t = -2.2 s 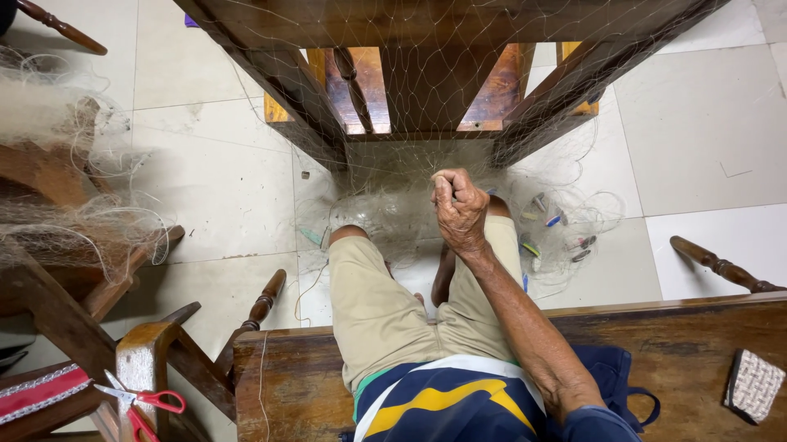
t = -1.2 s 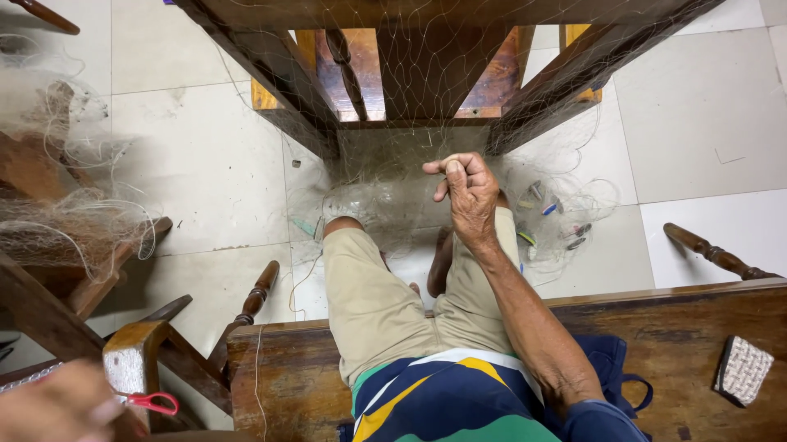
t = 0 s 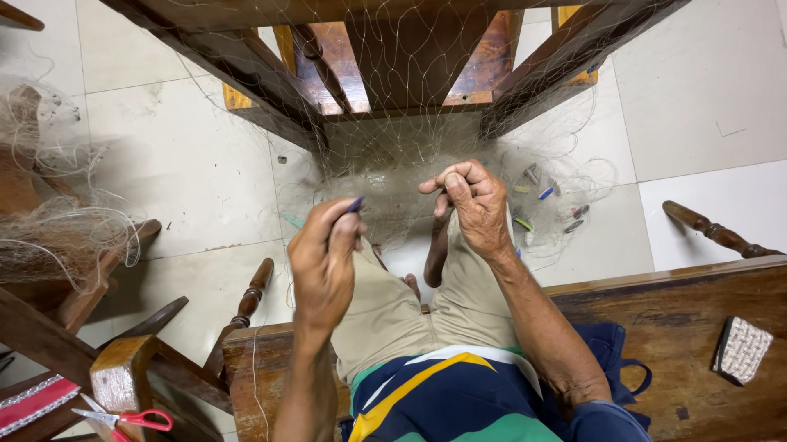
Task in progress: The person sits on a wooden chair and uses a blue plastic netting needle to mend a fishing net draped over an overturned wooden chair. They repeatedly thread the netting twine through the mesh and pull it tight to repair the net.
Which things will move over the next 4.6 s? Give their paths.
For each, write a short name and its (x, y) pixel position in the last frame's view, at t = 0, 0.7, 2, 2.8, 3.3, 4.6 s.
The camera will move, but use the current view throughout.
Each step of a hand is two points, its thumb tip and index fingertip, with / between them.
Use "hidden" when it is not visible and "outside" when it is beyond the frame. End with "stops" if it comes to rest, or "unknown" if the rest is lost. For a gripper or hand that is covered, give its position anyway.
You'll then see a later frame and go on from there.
blue plastic netting needle: (352, 209) (554, 398) (395, 195) (438, 241) (431, 247) (417, 179)
clear nylon fishing net: (424, 125) (415, 128) (400, 128) (410, 131) (414, 129) (425, 131)
left hand: (346, 218)/(361, 202) (548, 394)/(553, 405) (394, 198)/(399, 193) (436, 242)/(441, 237) (432, 247)/(438, 242) (405, 176)/(405, 181)
right hand: (450, 172)/(441, 181) (436, 162)/(430, 172) (429, 155)/(422, 161) (432, 165)/(424, 173) (437, 167)/(430, 175) (447, 174)/(439, 181)

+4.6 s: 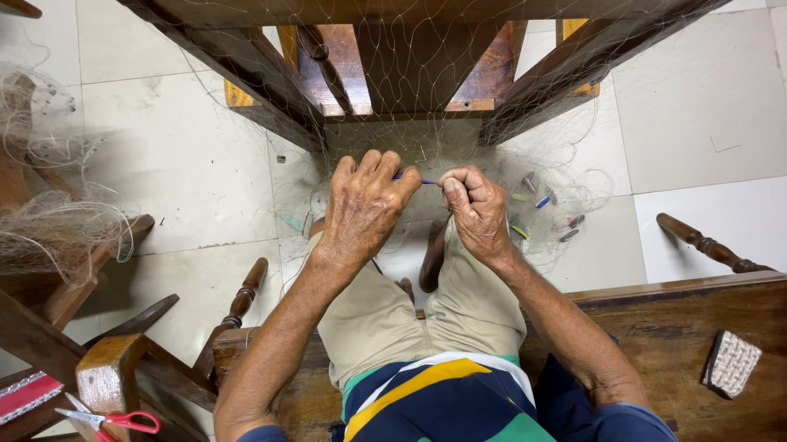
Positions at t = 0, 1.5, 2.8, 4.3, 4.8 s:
blue plastic netting needle: (418, 180) (461, 247) (457, 321) hidden hidden
clear nylon fishing net: (428, 133) (414, 135) (417, 130) (418, 134) (404, 137)
left hand: (406, 177)/(406, 182) (471, 253)/(472, 250) (463, 325)/(466, 331) unknown
right hand: (449, 176)/(440, 183) (425, 189)/(419, 197) (438, 171)/(429, 175) (438, 169)/(427, 173) (455, 209)/(461, 180)

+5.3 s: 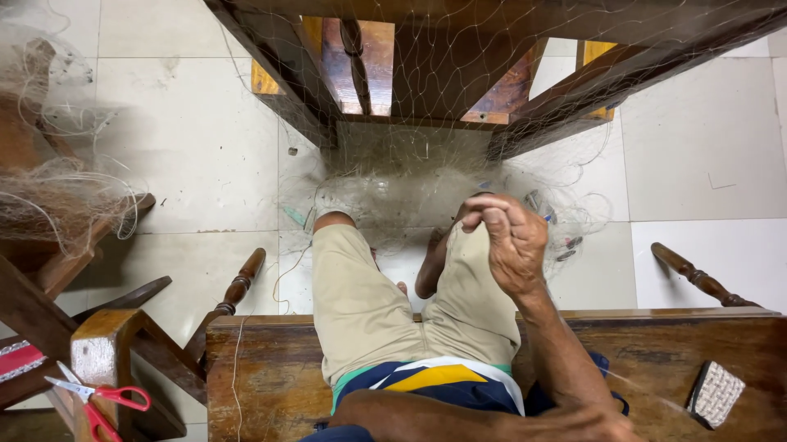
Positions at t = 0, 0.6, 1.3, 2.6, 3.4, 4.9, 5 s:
blue plastic netting needle: hidden (377, 235) (405, 188) (415, 195) (361, 264) (276, 210) (284, 208)
left hand: (595, 432)/(593, 440) (403, 233)/(395, 211) (428, 186)/(432, 190) (444, 197)/(441, 195) (380, 275)/(381, 244) (261, 186)/(290, 163) (267, 185)/(294, 161)
right hand: (487, 210)/(470, 203) (511, 230)/(482, 232) (540, 256)/(510, 260) (530, 266)/(508, 272) (542, 264)/(544, 233) (364, 271)/(354, 259) (371, 268)/(361, 263)

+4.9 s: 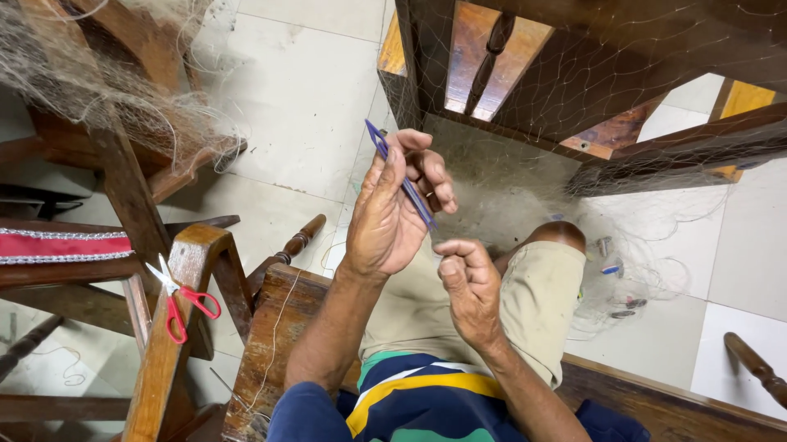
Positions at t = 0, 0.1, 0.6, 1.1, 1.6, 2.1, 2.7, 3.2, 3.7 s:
blue plastic netting needle: (401, 177) (407, 178) (409, 185) (416, 185) (412, 185) (436, 187) (492, 220) (507, 230) (508, 228)
left hand: (397, 152)/(427, 138) (401, 152)/(429, 138) (396, 157)/(429, 144) (402, 158)/(438, 140) (395, 161)/(434, 147) (424, 173)/(440, 169) (489, 230)/(508, 207) (499, 239)/(514, 223) (501, 233)/(510, 227)
right hand: (447, 259)/(438, 246) (454, 258)/(444, 252) (466, 268)/(458, 264) (472, 271)/(462, 268) (469, 254)/(459, 251) (461, 262)/(451, 260) (523, 242)/(514, 244) (530, 215)/(526, 217) (525, 214)/(525, 214)

